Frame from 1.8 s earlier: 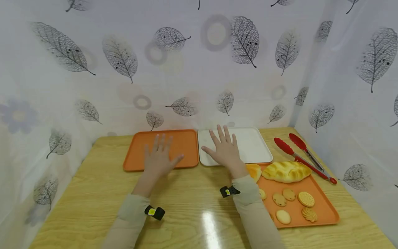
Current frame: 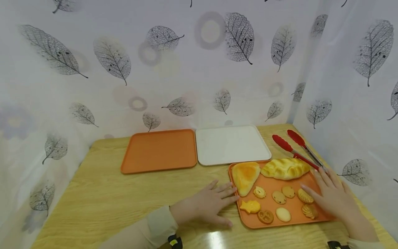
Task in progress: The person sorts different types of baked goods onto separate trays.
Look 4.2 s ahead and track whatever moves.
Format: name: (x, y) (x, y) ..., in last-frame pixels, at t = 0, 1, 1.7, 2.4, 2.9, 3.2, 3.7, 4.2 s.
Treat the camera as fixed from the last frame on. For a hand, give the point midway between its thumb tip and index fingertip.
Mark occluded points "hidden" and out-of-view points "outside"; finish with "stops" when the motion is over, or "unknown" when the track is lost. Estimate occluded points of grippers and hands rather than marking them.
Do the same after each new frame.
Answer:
orange plastic tray: (282, 194) (274, 197) (246, 200) (221, 203) (206, 205) stops
long ridged bread roll: (285, 169) (279, 172) (251, 174) (231, 176) (219, 177) stops
triangular pastry: (245, 177) (239, 183) (210, 184) (189, 186) (176, 187) stops
round yellow patterned biscuit: (305, 196) (298, 198) (268, 201) (246, 204) (232, 206) stops
chocolate chip cookie: (288, 192) (281, 195) (251, 198) (229, 201) (216, 202) stops
left hand: (238, 211) (229, 218) (198, 217) (176, 216) (162, 206) stops
right hand: (309, 178) (307, 193) (283, 198) (264, 200) (253, 201) (251, 198) (268, 168) (298, 143)

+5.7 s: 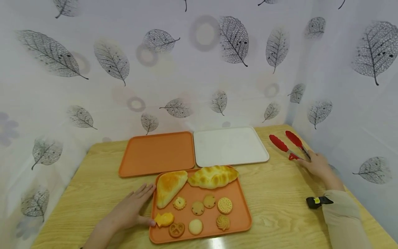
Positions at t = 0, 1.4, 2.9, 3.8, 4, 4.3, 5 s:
red kitchen tongs: (300, 154) (304, 153) (267, 152) (246, 172) (247, 173) (247, 171) (250, 155)
long ridged bread roll: (213, 176) (213, 176) (213, 176) (213, 176) (213, 176) (212, 174) (215, 156)
right hand: (303, 154) (304, 155) (268, 154) (248, 173) (248, 173) (248, 172) (253, 157)

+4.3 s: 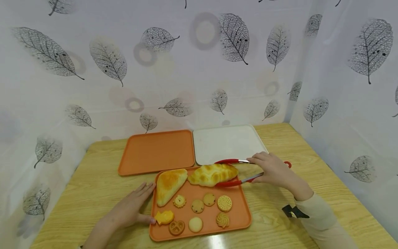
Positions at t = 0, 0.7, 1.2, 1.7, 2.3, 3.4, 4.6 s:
red kitchen tongs: (249, 171) (252, 154) (234, 143) (210, 134) (192, 135) (195, 137) (197, 168)
long ridged bread roll: (213, 174) (216, 156) (200, 146) (180, 139) (167, 139) stops
right hand: (249, 171) (254, 156) (236, 144) (213, 136) (194, 136) (196, 138) (201, 166)

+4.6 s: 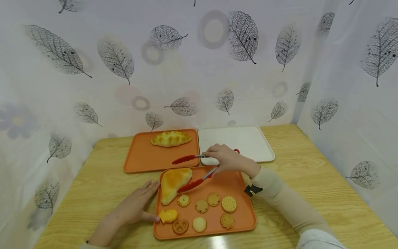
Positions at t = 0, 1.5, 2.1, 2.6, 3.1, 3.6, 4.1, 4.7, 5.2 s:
red kitchen tongs: (203, 168) (211, 162) (207, 150) (195, 148) (178, 150) (169, 152) (170, 153) (193, 152) (216, 157)
triangular pastry: (174, 183) (181, 174) (178, 158) (166, 156) (152, 158) (144, 160) stops
right hand: (206, 166) (215, 162) (210, 151) (196, 150) (181, 152) (172, 155) (172, 153) (194, 153) (220, 158)

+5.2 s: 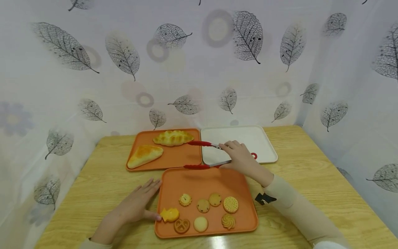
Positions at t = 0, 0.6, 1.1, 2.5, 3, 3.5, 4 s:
red kitchen tongs: (215, 156) (244, 162) (256, 171) (259, 177) (265, 161) (271, 148) (276, 141)
round yellow patterned biscuit: (231, 204) (231, 204) (231, 204) (229, 188) (232, 162) (242, 140) (250, 130)
right hand: (219, 158) (246, 164) (260, 171) (264, 178) (269, 163) (277, 150) (281, 144)

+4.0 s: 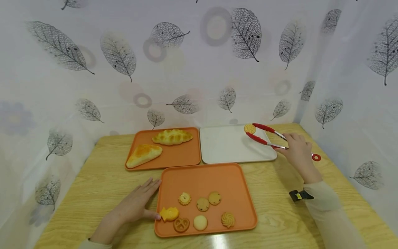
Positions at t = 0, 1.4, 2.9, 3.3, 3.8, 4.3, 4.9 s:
red kitchen tongs: (275, 139) (274, 137) (242, 167) (243, 182) (242, 183) (243, 178) (257, 162)
chocolate chip cookie: (215, 198) (215, 198) (215, 198) (215, 198) (215, 198) (215, 189) (226, 165)
right hand: (280, 142) (276, 139) (246, 167) (245, 180) (244, 184) (246, 179) (260, 162)

